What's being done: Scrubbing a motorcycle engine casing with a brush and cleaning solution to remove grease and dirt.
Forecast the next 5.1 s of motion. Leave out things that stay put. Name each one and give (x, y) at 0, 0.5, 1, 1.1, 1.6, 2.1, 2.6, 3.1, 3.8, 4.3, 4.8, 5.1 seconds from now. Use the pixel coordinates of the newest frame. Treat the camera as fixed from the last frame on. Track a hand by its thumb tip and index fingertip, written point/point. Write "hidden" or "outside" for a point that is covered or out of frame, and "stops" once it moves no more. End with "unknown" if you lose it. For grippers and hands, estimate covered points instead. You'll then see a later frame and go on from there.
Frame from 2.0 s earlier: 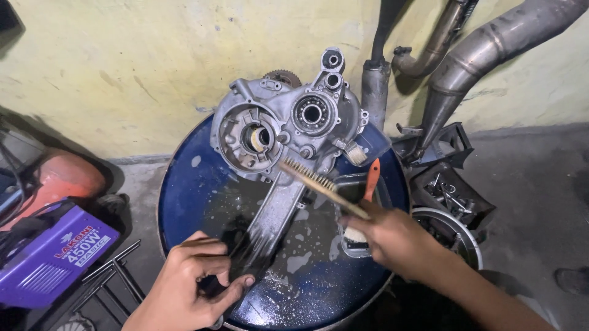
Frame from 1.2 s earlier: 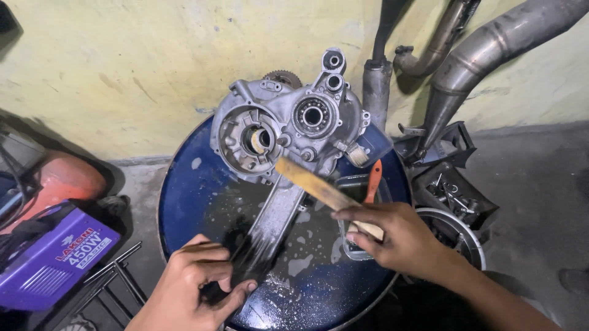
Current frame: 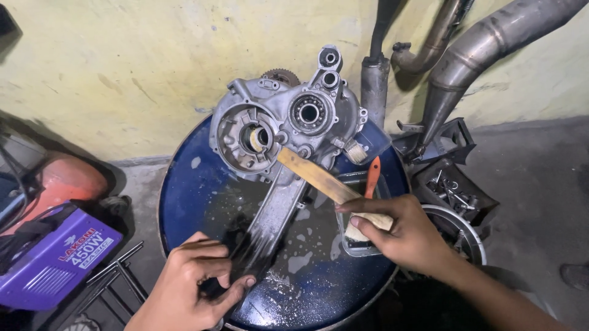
wooden-handled wire brush: (331, 188) (326, 190) (309, 222) (311, 215) (325, 196) (311, 223) (315, 210) (321, 193) (324, 207) (360, 232) (330, 226) (335, 259)
left hand: (255, 275)/(221, 293) (253, 277)/(219, 292) (254, 275)/(219, 293) (253, 274)/(220, 292) (253, 274)/(217, 292) (254, 272)/(220, 292) (253, 273)/(218, 291) (253, 274)/(219, 292) (249, 270)/(215, 292) (249, 273)/(214, 293) (252, 275)/(216, 291) (240, 278)/(215, 292)
right hand: (355, 223)/(338, 211) (347, 227)/(331, 215) (329, 254)/(314, 246) (336, 251)/(316, 224) (352, 228)/(341, 187) (340, 250)/(320, 217) (346, 223)/(321, 202) (355, 220)/(336, 188) (371, 224)/(327, 197) (399, 248)/(365, 230) (363, 265)/(330, 221) (367, 273)/(333, 254)

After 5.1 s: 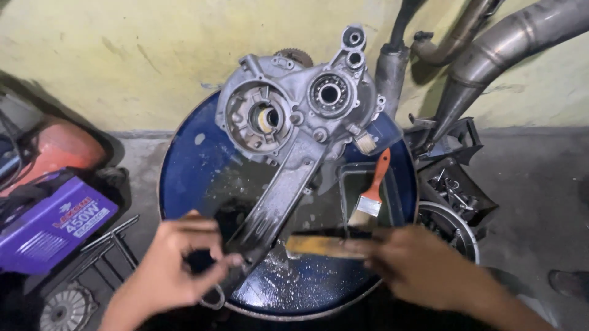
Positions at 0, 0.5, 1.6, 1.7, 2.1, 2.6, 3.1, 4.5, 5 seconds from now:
wooden-handled wire brush: (339, 247) (313, 210) (327, 195) (316, 211) (363, 237) (330, 229) (337, 236) (363, 236) (320, 241)
left hand: (244, 259)/(218, 271) (235, 253)/(228, 255) (246, 251)/(221, 254) (247, 251)/(222, 252) (253, 244)/(220, 252) (254, 244)/(219, 249) (250, 250)/(219, 253) (244, 257)/(222, 259) (247, 256)/(224, 256)
right hand: (370, 263)/(337, 242) (346, 247)/(322, 219) (366, 236)/(337, 198) (356, 252)/(325, 219) (408, 260)/(363, 234) (370, 291)/(335, 234) (370, 264)/(335, 236) (396, 272)/(366, 231) (334, 279)/(325, 243)

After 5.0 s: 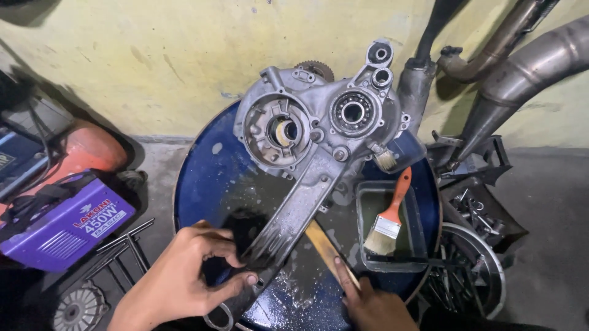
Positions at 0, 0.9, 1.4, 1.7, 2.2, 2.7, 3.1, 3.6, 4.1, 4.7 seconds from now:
wooden-handled wire brush: (333, 259) (313, 262) (322, 240) (305, 273) (337, 230) (343, 233) (319, 279) (324, 268) (359, 231) (341, 247)
left hand: (257, 276)/(234, 274) (246, 274)/(236, 279) (246, 306)/(236, 276) (238, 321)/(225, 284) (238, 308)/(217, 289) (241, 299)/(243, 273) (245, 297)/(240, 277) (248, 329)/(243, 277) (246, 317)/(250, 274) (261, 264)/(253, 267)
right hand: (346, 301)/(339, 262) (357, 305)/(333, 267) (362, 279)/(337, 246) (341, 319)/(317, 276) (373, 281)/(349, 240) (380, 274)/(359, 238) (359, 318)/(333, 279) (364, 301)/(339, 267) (403, 258)/(375, 229) (376, 294)/(369, 289)

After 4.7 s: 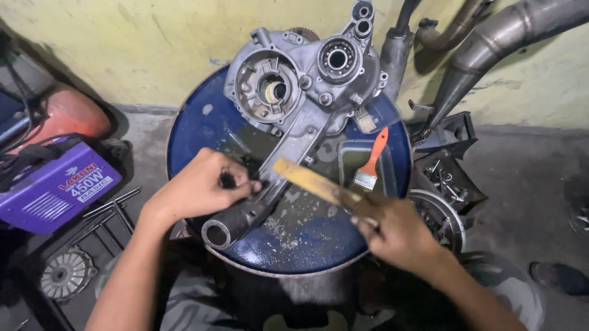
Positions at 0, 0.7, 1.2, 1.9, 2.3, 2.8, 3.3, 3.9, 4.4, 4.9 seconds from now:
wooden-handled wire brush: (325, 189) (316, 212) (307, 226) (318, 203) (304, 224) (338, 162) (287, 210) (295, 191) (297, 177) (308, 167)
left hand: (255, 195)/(247, 200) (253, 180)/(250, 191) (255, 178)/(247, 194) (261, 208)/(252, 193) (260, 208)/(254, 190) (249, 224)/(261, 178) (244, 223)/(264, 177) (240, 224)/(267, 181) stops
right hand: (354, 226)/(348, 224) (351, 254)/(328, 221) (342, 263)/(327, 238) (323, 244)/(326, 211) (314, 271)/(310, 230) (317, 199)/(332, 172) (262, 240)/(294, 206) (278, 209)/(274, 198) (286, 183)/(279, 182) (298, 170)/(296, 164)

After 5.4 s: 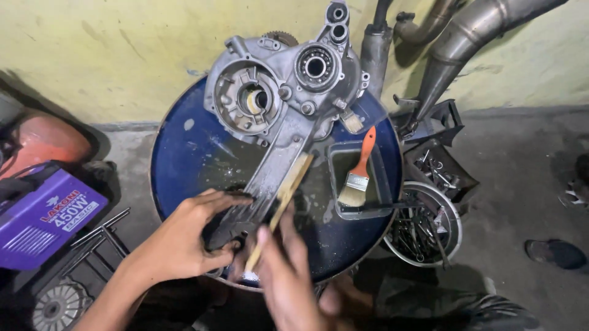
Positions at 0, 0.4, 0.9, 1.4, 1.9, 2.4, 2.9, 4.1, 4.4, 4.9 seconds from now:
wooden-handled wire brush: (279, 210) (297, 218) (286, 224) (304, 210) (292, 208) (293, 216) (285, 234) (333, 212) (325, 208) (317, 205)
right hand: (261, 227)/(270, 193) (289, 254)/(294, 213) (284, 244)/(278, 238) (290, 251)/(314, 212) (275, 245)/(295, 213) (271, 253)/(298, 222) (264, 280)/(297, 241) (356, 248)/(350, 216) (331, 249)/(338, 213) (315, 258)/(321, 223)

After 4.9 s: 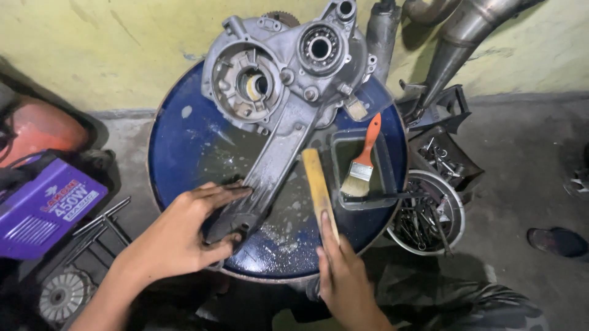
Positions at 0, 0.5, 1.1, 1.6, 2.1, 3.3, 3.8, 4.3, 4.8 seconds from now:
wooden-handled wire brush: (320, 197) (323, 221) (311, 201) (339, 213) (314, 180) (332, 137) (325, 139) (329, 126) (331, 119)
left hand: (236, 238)/(253, 189) (236, 238)/(253, 191) (245, 240)/(246, 235) (248, 242)/(248, 238) (243, 241)/(239, 248) (229, 233)/(246, 230) (235, 201)/(247, 193) (256, 232)/(248, 224) (255, 237)/(247, 229)
right hand: (319, 252)/(324, 215) (331, 269)/(333, 227) (318, 230)/(315, 202) (358, 228)/(352, 219) (307, 193)/(309, 181) (331, 137)/(340, 111) (317, 150)/(320, 132) (320, 132)/(333, 108) (324, 105)/(349, 93)

